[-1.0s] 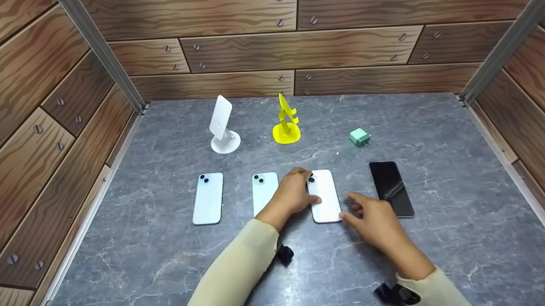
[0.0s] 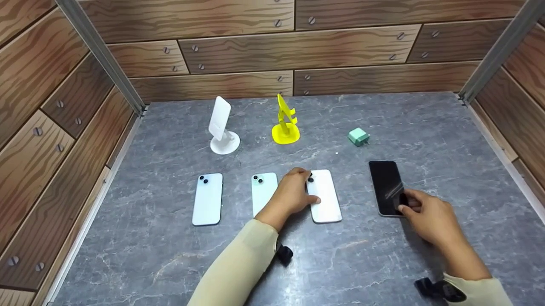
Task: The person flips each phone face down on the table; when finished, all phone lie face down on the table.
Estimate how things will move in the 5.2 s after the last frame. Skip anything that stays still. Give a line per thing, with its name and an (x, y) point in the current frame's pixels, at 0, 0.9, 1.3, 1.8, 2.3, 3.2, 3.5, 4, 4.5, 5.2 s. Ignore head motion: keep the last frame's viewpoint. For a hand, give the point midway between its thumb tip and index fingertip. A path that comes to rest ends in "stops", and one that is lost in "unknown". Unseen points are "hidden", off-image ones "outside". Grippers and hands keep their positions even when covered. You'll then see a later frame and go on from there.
white phone with black screen and large camera lenses: (389, 188) (389, 188) (389, 188) (389, 188) (388, 188) (387, 183) (386, 183) (380, 183) (372, 184) (367, 187)
left hand: (321, 188) (359, 194) (377, 201) (385, 201) (386, 203) (383, 203) (383, 203) (375, 178) (363, 162) (357, 167)
right hand: (406, 200) (407, 202) (406, 201) (406, 202) (406, 201) (405, 202) (404, 200) (401, 201) (396, 203) (388, 210)

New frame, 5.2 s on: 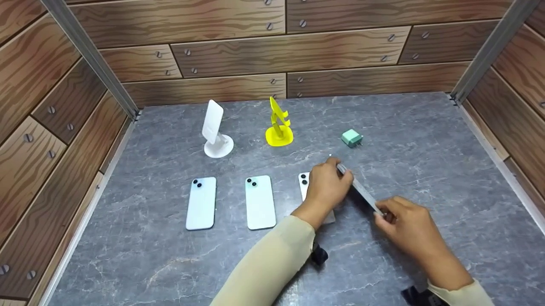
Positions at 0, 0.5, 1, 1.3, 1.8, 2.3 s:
white phone with black screen and large camera lenses: (360, 189) (363, 189) (370, 190) (371, 190) (373, 193) (375, 195)
left hand: (350, 169) (351, 168) (358, 169) (361, 170) (362, 181) (365, 185)
right hand: (381, 211) (384, 209) (390, 209) stops

